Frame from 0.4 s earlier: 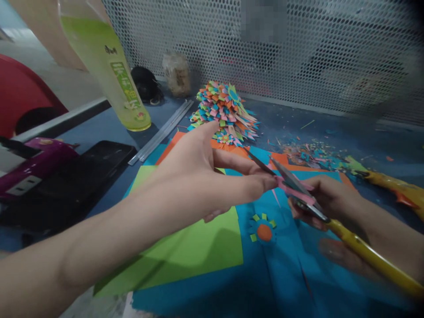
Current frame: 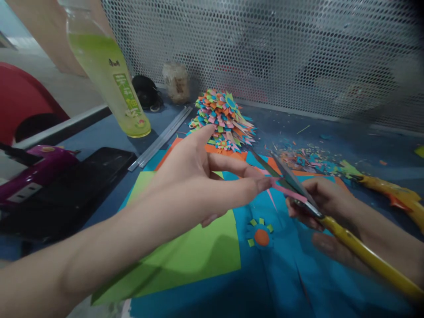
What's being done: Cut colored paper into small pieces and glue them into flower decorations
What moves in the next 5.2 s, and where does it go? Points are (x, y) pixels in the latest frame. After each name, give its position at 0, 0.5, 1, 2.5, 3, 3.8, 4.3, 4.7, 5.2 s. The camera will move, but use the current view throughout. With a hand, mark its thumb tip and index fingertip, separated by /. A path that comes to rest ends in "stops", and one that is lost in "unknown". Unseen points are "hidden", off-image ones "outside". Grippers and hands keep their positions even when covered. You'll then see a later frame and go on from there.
scissors with yellow and red handles: (310, 207) (352, 177) (311, 195) (301, 189) (323, 175) (318, 181) (322, 178) (333, 178) (333, 180)
thin pink paper strip: (288, 191) (286, 223) (285, 229) (283, 230) (289, 219) (284, 213) (284, 204) stops
left hand: (277, 180)/(228, 128) (278, 220)/(227, 138) (282, 236)/(236, 141) (284, 223)/(239, 144) (295, 220)/(238, 145) (287, 212)/(251, 147) (286, 201)/(249, 136) (289, 204)/(253, 137) (285, 203)/(254, 140)
right hand: (300, 232)/(291, 211) (297, 211)/(303, 187) (279, 223)/(291, 205) (281, 226)/(293, 204) (289, 215)/(301, 199) (290, 225)/(300, 203) (288, 218)/(301, 199) (292, 222)/(305, 202) (294, 220)/(306, 205)

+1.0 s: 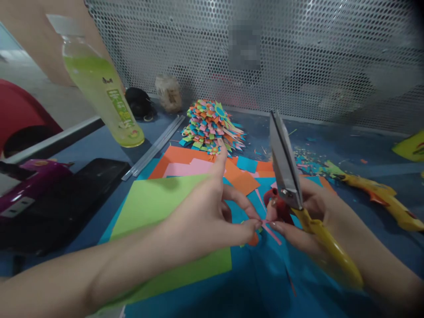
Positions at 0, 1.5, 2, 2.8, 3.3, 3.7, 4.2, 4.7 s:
scissors with yellow and red handles: (291, 196) (282, 191) (298, 178) (295, 184) (298, 181) (305, 181) (306, 182) (305, 185)
thin pink paper strip: (269, 229) (267, 230) (272, 219) (267, 215) (266, 206) (268, 209) stops
left hand: (264, 235)/(224, 149) (266, 223)/(227, 152) (275, 220)/(227, 153) (268, 213)/(238, 154) (266, 203)/(235, 145) (268, 206)/(238, 146) (266, 205)/(239, 148) (263, 206)/(239, 149)
right hand: (265, 224)/(275, 206) (265, 226)/(276, 205) (270, 216)/(282, 200) (272, 225)/(281, 204) (271, 219)/(282, 201) (274, 223)/(284, 204) (275, 221)/(285, 205) (272, 222)/(287, 206)

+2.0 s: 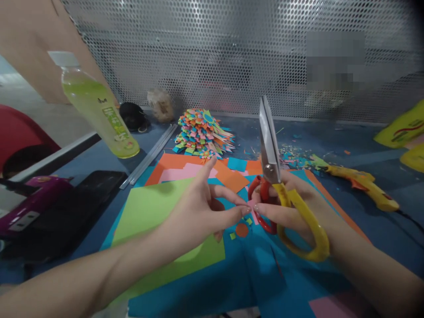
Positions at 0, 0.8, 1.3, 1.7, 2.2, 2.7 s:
scissors with yellow and red handles: (272, 172) (270, 178) (272, 174) (277, 174) (278, 175) (278, 178)
thin pink paper strip: (253, 210) (248, 206) (247, 199) (248, 201) stops
left hand: (253, 209)/(214, 156) (247, 204)/(222, 156) (244, 195)/(218, 148) (246, 198)/(221, 149) (244, 197)/(222, 151) (242, 199)/(222, 151)
right hand: (251, 207)/(261, 193) (254, 215)/(261, 196) (252, 210)/(262, 194) (254, 212)/(263, 195) stops

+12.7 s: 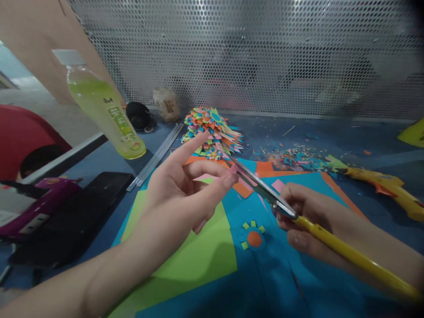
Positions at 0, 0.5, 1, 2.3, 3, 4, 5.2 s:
thin pink paper strip: (235, 170) (235, 170) (238, 177) (242, 182) (242, 183) (241, 183) (236, 184)

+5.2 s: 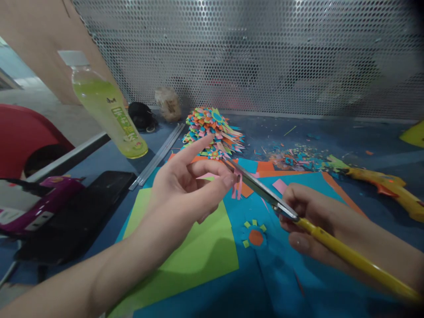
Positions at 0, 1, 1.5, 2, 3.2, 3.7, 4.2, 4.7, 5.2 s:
thin pink paper strip: (238, 183) (232, 188) (236, 181) (238, 186) (232, 189) (232, 189) (232, 191) (232, 188) (234, 185)
left hand: (235, 174)/(220, 137) (235, 179)/(203, 128) (241, 178)/(201, 131) (239, 187)/(207, 136) (238, 186)/(203, 135) (237, 185)/(209, 137) (236, 189)/(210, 142) (238, 187)/(207, 141) (235, 184)/(205, 140)
right hand: (279, 233)/(286, 220) (280, 235)/(294, 227) (280, 235)/(294, 225) (280, 236)/(293, 225) (278, 240)/(293, 228) (281, 241)/(294, 225) (281, 239)/(290, 228) (280, 240)/(294, 227) (284, 240)/(296, 227)

